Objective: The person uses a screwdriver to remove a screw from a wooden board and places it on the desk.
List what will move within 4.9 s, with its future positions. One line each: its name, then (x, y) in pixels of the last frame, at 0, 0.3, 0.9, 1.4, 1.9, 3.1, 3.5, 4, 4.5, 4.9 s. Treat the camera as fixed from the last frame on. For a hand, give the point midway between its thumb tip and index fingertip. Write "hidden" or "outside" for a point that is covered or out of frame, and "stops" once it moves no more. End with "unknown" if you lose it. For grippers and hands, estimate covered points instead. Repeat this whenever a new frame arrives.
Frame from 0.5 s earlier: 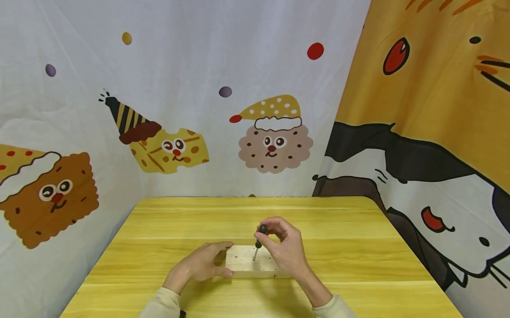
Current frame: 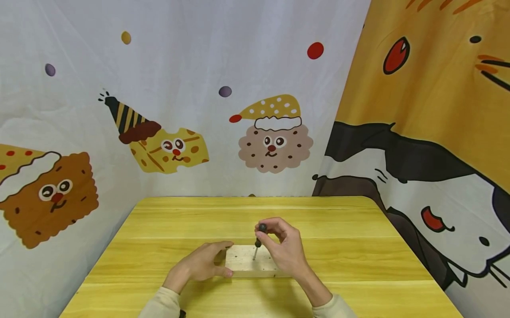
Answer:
small black-handled screwdriver: (259, 239) (259, 239) (260, 239) (264, 234) (264, 226) (303, 222) (310, 223) (315, 223) (310, 225) (299, 228)
left hand: (234, 260) (234, 260) (234, 260) (235, 259) (234, 259) (236, 258) (244, 249) (253, 255) (256, 259) (258, 261)
right hand: (258, 231) (259, 229) (260, 227) (268, 222) (273, 220) (313, 223) (320, 224) (329, 225) (323, 231) (313, 232)

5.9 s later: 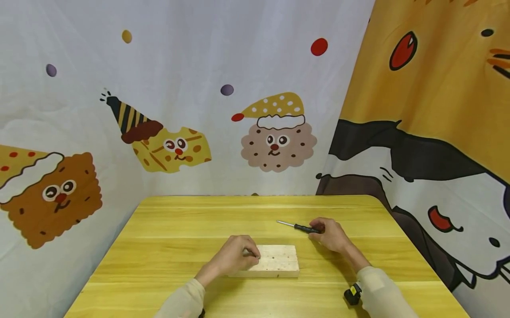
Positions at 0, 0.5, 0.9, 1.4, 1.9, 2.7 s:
small metal screw: (258, 258) (259, 257) (260, 253) (247, 246) (232, 244) (232, 246)
left hand: (261, 262) (261, 262) (262, 258) (250, 249) (235, 243) (219, 251)

